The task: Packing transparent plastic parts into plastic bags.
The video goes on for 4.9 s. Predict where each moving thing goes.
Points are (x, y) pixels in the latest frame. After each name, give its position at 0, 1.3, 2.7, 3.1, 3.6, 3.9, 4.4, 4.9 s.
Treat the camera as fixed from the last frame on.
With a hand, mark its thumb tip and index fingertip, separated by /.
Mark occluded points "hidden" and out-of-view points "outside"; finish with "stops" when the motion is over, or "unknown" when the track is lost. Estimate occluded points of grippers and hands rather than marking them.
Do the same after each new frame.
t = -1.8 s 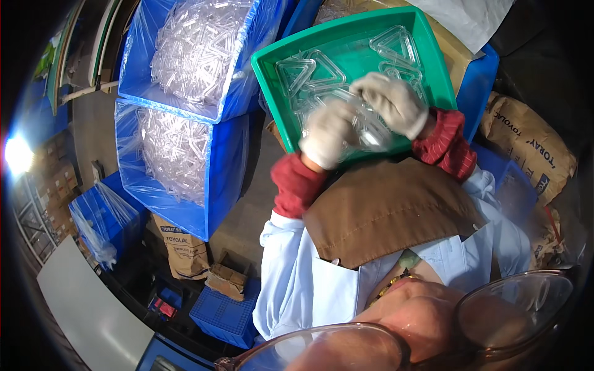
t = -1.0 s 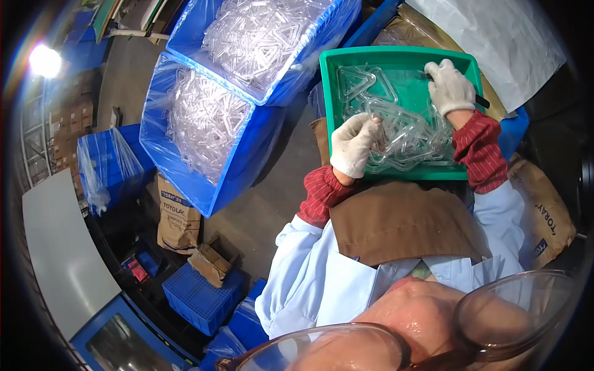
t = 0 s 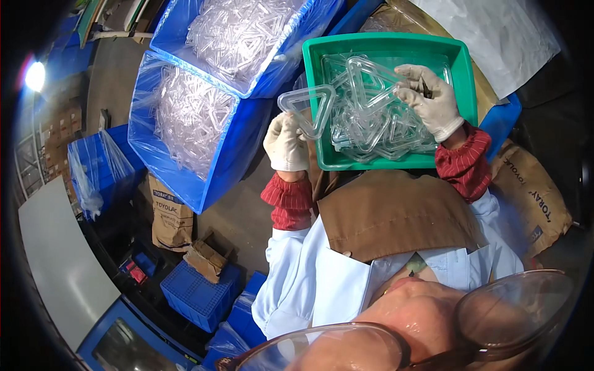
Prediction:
small black trimming knife: (424, 88) (422, 84) (400, 114) (409, 110) (418, 107) (430, 99) (417, 106) (402, 113)
clear plastic triangle: (371, 82) (384, 101) (371, 110) (374, 111) (390, 110) (397, 93) (371, 104) (375, 106)
left hand: (288, 116)/(293, 113) (289, 93)/(276, 73) (347, 88)/(355, 105) (353, 87)/(367, 107) (376, 101)/(383, 111) (379, 114)/(378, 111) (358, 91)/(366, 93) (367, 97)/(368, 97)
right hand: (399, 91)/(396, 72) (396, 84)/(388, 72) (405, 118)/(398, 109) (405, 112)/(399, 102) (404, 101)/(401, 94) (408, 93)/(404, 92) (417, 99)/(411, 90) (402, 121)/(397, 105)

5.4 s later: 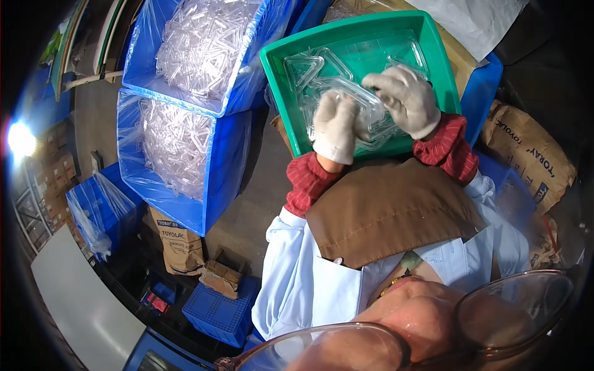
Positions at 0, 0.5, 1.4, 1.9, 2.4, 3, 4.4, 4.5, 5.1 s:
small black trimming knife: (373, 89) (368, 94) (394, 51) (387, 69) (525, 97) (537, 154) (401, 79) (392, 90) (378, 84)
clear plastic triangle: (355, 104) (341, 97) (298, 111) hidden hidden hidden hidden hidden hidden
clear plastic triangle: hidden hidden hidden hidden hidden hidden (357, 71) (349, 80) (352, 95)
left hand: (350, 100)/(355, 96) (332, 94)/(337, 90) (269, 119)/(281, 101) (188, 134)/(191, 124) (395, 65)/(385, 51) (363, 55)/(354, 43) (336, 79)/(343, 66) (323, 78)/(346, 72) (337, 86)/(356, 102)
right hand: (376, 96)/(370, 80) (366, 100)/(362, 87) (390, 45)/(399, 43) (388, 79)/(385, 64) (519, 98)/(522, 92) (532, 149)/(538, 147) (371, 82)/(368, 73) (373, 90)/(363, 76) (380, 79)/(371, 72)

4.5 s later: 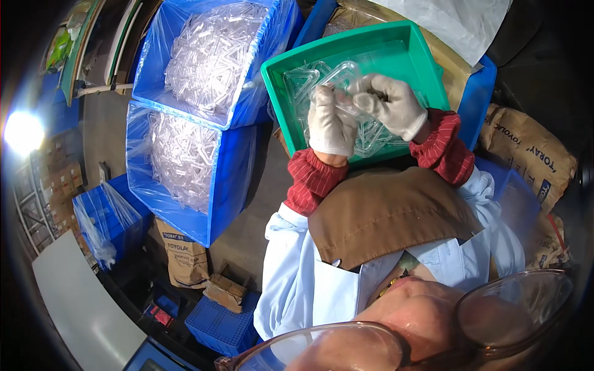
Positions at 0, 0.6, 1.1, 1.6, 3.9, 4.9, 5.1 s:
small black trimming knife: (381, 96) (368, 91) (350, 71) (367, 68) (389, 59) (377, 67) (372, 75)
clear plastic triangle: (342, 89) (344, 102) (375, 129) (290, 130) hidden hidden hidden
clear plastic triangle: hidden hidden hidden hidden (356, 70) (350, 78) (329, 73)
left hand: (319, 88)/(339, 83) (330, 94)/(348, 108) (349, 124)/(362, 120) (261, 132)/(269, 131) (217, 123)/(217, 122) (188, 151)/(200, 150) (188, 105)/(185, 111)
right hand: (362, 95)/(354, 85) (369, 86)/(362, 80) (358, 77)/(362, 70) (357, 80)/(360, 66) (368, 69)/(373, 71) (358, 70)/(363, 75) (342, 68)/(341, 73)

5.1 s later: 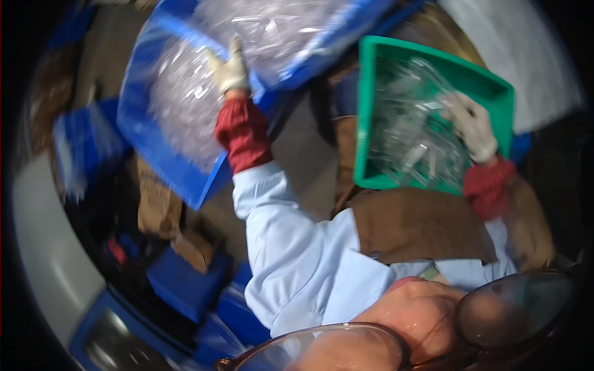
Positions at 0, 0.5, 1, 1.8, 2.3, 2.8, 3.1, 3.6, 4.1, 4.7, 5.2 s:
small black trimming knife: (469, 126) (451, 145) (468, 145) (494, 147) (466, 157) (466, 150) (453, 119) (435, 84) (470, 112) (480, 144) (483, 144)
clear plastic triangle: (434, 97) (408, 142) (409, 148) hidden hidden hidden hidden hidden hidden hidden hidden
clear plastic triangle: hidden (433, 99) (422, 91) (444, 126) (443, 128) (437, 145) (465, 191) (459, 215) (398, 156) hidden hidden
clear plastic triangle: hidden (402, 84) (402, 84) (402, 84) (402, 84) (402, 84) (402, 84) (403, 88) (438, 108) (449, 108) (438, 138)
left hand: (240, 42)/(228, 46) (403, 134)/(402, 130) (389, 130)/(390, 132) (425, 119)/(427, 112) (409, 113)/(423, 115) (412, 116)/(421, 137) (453, 170)/(447, 178) (445, 201)/(443, 202) (377, 147)/(380, 144) (252, 105)/(269, 94) (422, 133)/(425, 128)
right hand: (452, 105)/(444, 104) (436, 143)/(431, 139) (430, 93)/(434, 87) (472, 139)/(474, 127) (454, 156)/(452, 143) (467, 157)/(459, 140) (459, 117)/(449, 111) (420, 90)/(429, 95) (457, 108)/(456, 108) (466, 128)/(472, 117) (462, 135)/(467, 120)

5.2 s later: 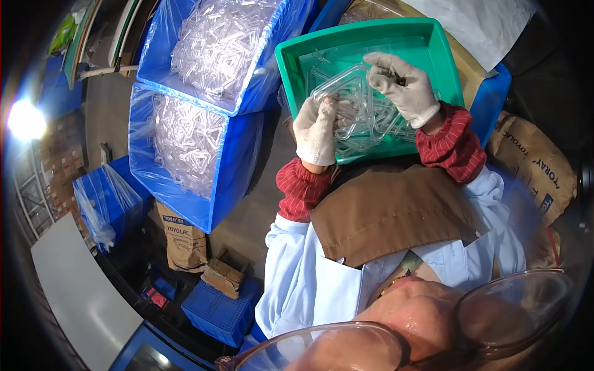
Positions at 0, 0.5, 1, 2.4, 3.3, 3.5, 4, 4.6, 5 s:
small black trimming knife: (398, 79) hidden hidden hidden (415, 113) (432, 72) (412, 83) (386, 99) (408, 90)
clear plastic triangle: (347, 96) (336, 108) (366, 122) hidden hidden hidden hidden hidden hidden
clear plastic triangle: hidden hidden hidden (416, 107) (374, 79) (381, 88) (356, 101) (361, 111) (380, 111)
left hand: (326, 99)/(334, 94) (307, 94)/(324, 110) (345, 107)/(357, 114) (404, 116)/(405, 90) (357, 89)/(366, 86) (361, 101)/(367, 96) (323, 87)/(341, 98) (335, 91)/(353, 104) (350, 100)/(365, 101)
right hand: (370, 82)/(369, 66) (372, 107)/(357, 101) (361, 69)/(351, 68) (529, 184)/(533, 186) (399, 98)/(390, 87) (404, 70)/(400, 63) (390, 100)/(380, 90) (386, 97)/(380, 88) (381, 97)/(381, 94)

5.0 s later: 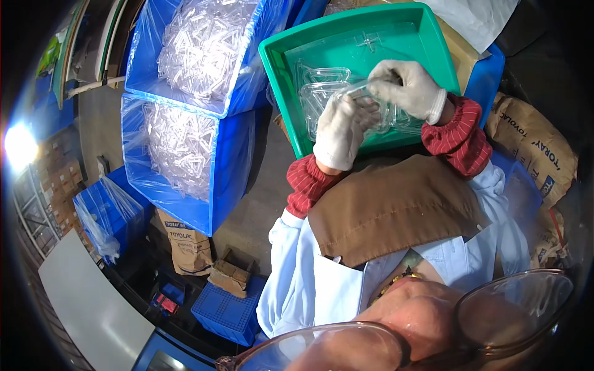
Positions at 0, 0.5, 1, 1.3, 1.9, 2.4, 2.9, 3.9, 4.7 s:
small black trimming knife: (397, 80) (361, 49) (376, 55) (388, 61) (417, 77) (396, 83) (376, 93) (367, 49) (399, 76)
clear plastic triangle: hidden hidden (401, 84) (410, 85) (380, 88) (347, 93) (351, 100) (382, 130) hidden
clear plastic triangle: hidden hidden hidden hidden hidden hidden hidden (336, 64) (348, 97)
left hand: (338, 95)/(353, 95) (342, 118)/(343, 116) (311, 44)/(302, 27) (394, 81)/(398, 68) (377, 103)/(376, 93) (314, 84)/(328, 89) (321, 86)/(340, 95) (359, 124)/(365, 125) (325, 79)/(337, 86)
right hand: (369, 89)/(370, 86) (363, 49)/(361, 41) (473, 48)/(473, 37) (535, 196)/(538, 197) (392, 77)/(392, 83) (381, 87)/(377, 81) (378, 100)/(371, 88) (352, 60)/(360, 59) (390, 90)/(384, 78)

